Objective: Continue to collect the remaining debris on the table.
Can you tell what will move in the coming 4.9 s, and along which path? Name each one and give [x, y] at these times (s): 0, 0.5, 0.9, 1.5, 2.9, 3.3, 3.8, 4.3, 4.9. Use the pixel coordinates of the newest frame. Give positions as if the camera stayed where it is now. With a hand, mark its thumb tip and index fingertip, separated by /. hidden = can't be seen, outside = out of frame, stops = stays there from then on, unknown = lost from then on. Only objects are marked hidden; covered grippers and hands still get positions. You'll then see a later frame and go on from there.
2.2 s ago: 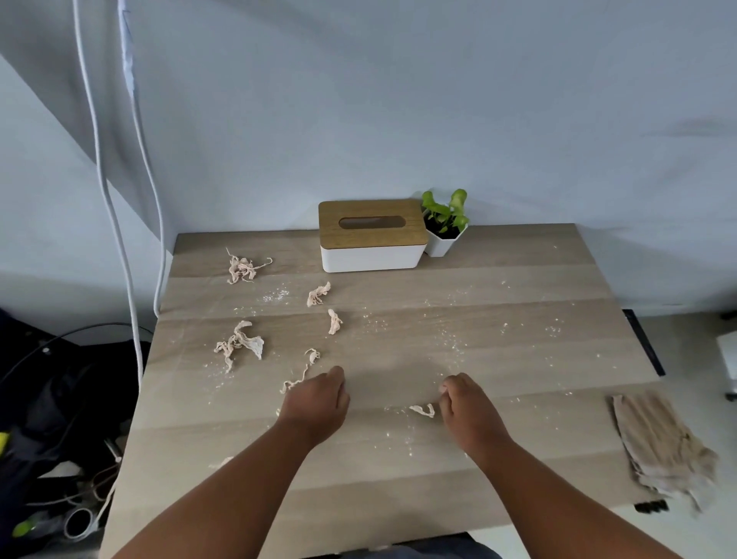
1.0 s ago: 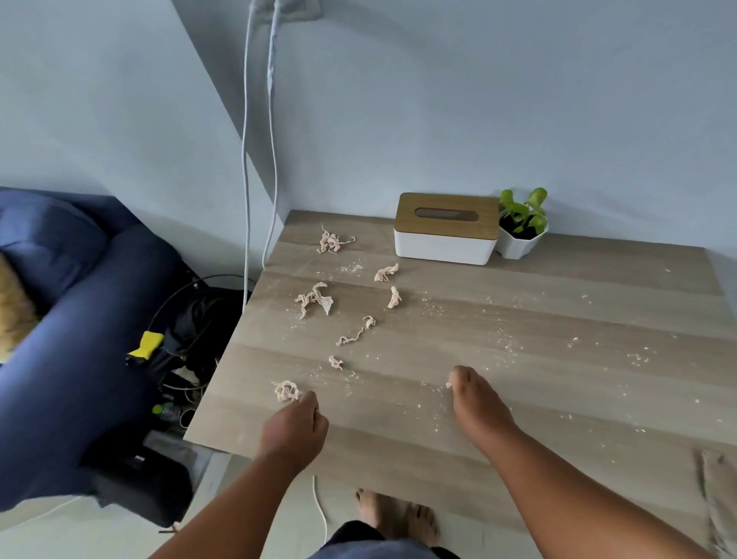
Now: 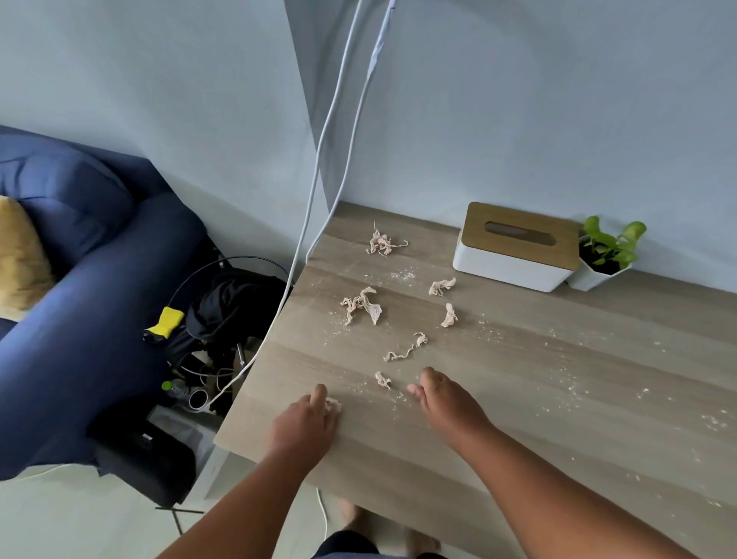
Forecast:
long beige string: [409, 349] [409, 349] [409, 349] [409, 349] [409, 349] [403, 348] [427, 339] hidden hidden
left hand: [338, 402]/[324, 400] [321, 392]/[317, 398] [314, 384]/[306, 400] [322, 354]/[334, 354] [357, 316]/[361, 293] [356, 308]/[349, 301] [350, 301]/[361, 293] [363, 310]/[351, 304] [365, 296]/[357, 298]
right hand: [411, 383]/[425, 389] [388, 374]/[393, 372] [377, 375]/[386, 370] [422, 359]/[420, 350] [389, 359]/[431, 343] [409, 353]/[422, 352] [435, 347]/[431, 339] [459, 345]/[461, 346] [478, 352]/[469, 327]

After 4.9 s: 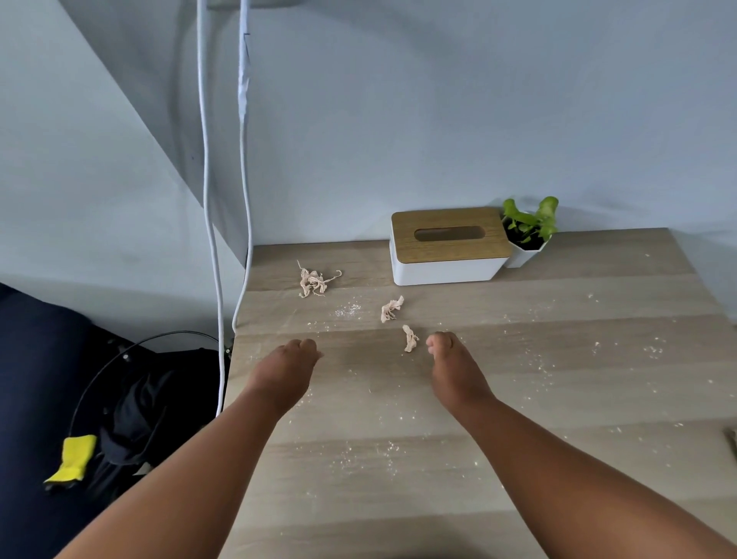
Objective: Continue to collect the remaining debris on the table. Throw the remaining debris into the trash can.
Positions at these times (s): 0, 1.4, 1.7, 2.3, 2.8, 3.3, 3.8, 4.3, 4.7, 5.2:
crumpled beige scrap: [391, 308] [391, 308] [391, 309] [384, 323] hidden hidden hidden hidden hidden hidden
large tangle of beige string: [313, 281] [314, 277] [314, 278] [312, 292] [302, 328] [320, 353] [363, 367] [514, 457] outside outside
left hand: [316, 352]/[307, 356] [331, 281]/[301, 277] [314, 282]/[302, 281] [310, 292]/[302, 301] [297, 329]/[301, 330] [317, 355]/[319, 361] [366, 366]/[371, 382] [520, 450]/[518, 475] [723, 557]/outside outside
right hand: [451, 370]/[433, 345] [424, 344]/[410, 327] [403, 326]/[398, 314] [390, 331]/[401, 323] [391, 330]/[398, 330] [417, 357]/[431, 360] [473, 381]/[480, 403] [615, 477]/[615, 511] outside outside

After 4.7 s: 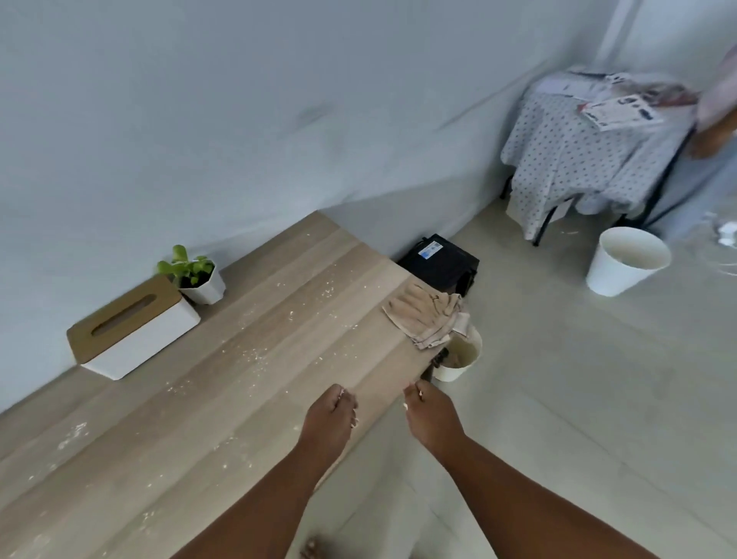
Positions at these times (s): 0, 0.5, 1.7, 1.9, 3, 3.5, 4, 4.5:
large tangle of beige string: [349, 403] [460, 358] [494, 263] [492, 260] [470, 334] [457, 342] [454, 342] [450, 336]
left hand: [349, 393]/[356, 411] [462, 354]/[465, 370] [489, 257]/[496, 260] [485, 254]/[492, 256] [462, 333]/[467, 330] [452, 343]/[455, 339] [448, 343]/[449, 336] [450, 338]/[443, 336]
right hand: [410, 385]/[409, 405] [516, 367]/[511, 386] [543, 259]/[545, 272] [537, 248]/[541, 259] [495, 334]/[494, 331] [479, 337]/[477, 335] [471, 337]/[471, 336] [476, 336]/[471, 335]

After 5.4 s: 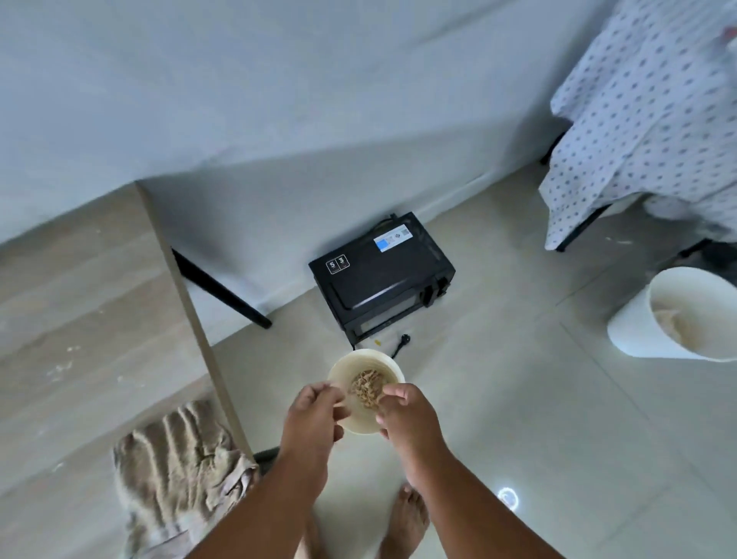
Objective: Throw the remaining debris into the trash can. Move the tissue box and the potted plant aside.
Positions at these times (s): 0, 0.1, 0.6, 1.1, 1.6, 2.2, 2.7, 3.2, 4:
left hand: [341, 397]/[340, 396] [321, 396]/[321, 399] [64, 488]/[70, 492] outside outside outside outside outside outside
right hand: [383, 400]/[378, 390] [377, 399]/[370, 388] [210, 458]/[210, 439] outside outside outside outside outside outside

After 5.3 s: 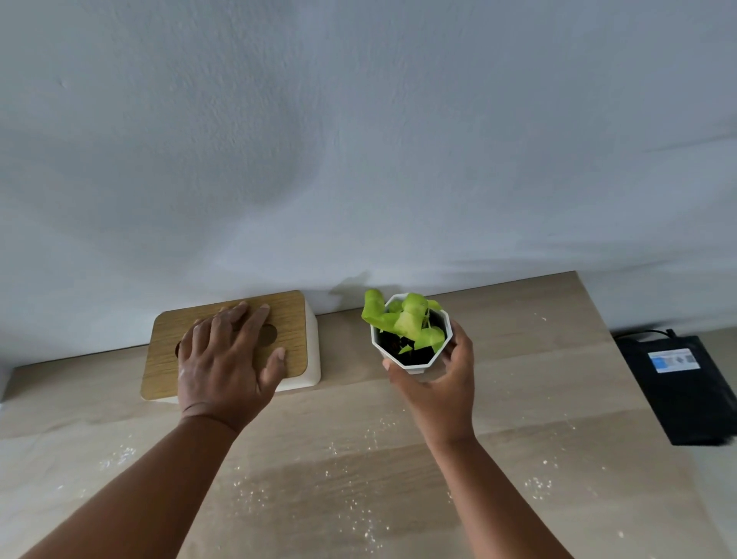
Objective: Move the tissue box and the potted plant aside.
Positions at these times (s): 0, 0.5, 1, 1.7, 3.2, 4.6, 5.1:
white tissue box with wooden lid: [231, 346] [231, 346] [231, 346] [231, 346] [231, 346] [237, 347] [253, 344]
green plant in white pot: [411, 332] [481, 318] [558, 290] [573, 290] stops
left hand: [277, 347]/[257, 313] [276, 347]/[258, 313] [276, 348]/[258, 313] [277, 348]/[257, 313] [275, 353]/[261, 315] [165, 394]/[135, 353] [182, 398]/[150, 354]
right hand: [389, 364]/[436, 317] [454, 343]/[510, 305] [523, 311]/[587, 285] [537, 306]/[598, 284] [389, 397]/[442, 349] [265, 378]/[298, 328] [283, 386]/[317, 325]

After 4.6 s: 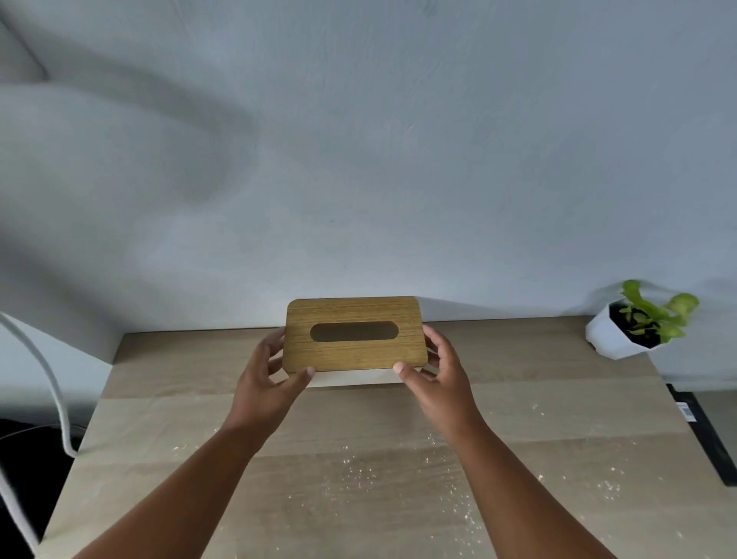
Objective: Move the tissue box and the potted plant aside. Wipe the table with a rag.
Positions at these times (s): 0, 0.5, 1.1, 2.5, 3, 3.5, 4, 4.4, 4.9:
white tissue box with wooden lid: [355, 339] [376, 338] [491, 342] [549, 332] stops
left hand: [310, 368]/[288, 329] [332, 372]/[311, 330] [458, 375]/[436, 333] [531, 360]/[507, 322] [529, 380]/[497, 346] [533, 474]/[510, 432] outside outside outside
right hand: [398, 365]/[422, 328] [418, 372]/[445, 326] [547, 378]/[564, 334] [605, 362]/[622, 326] [617, 380]/[634, 346] [639, 470]/[649, 424] outside outside outside

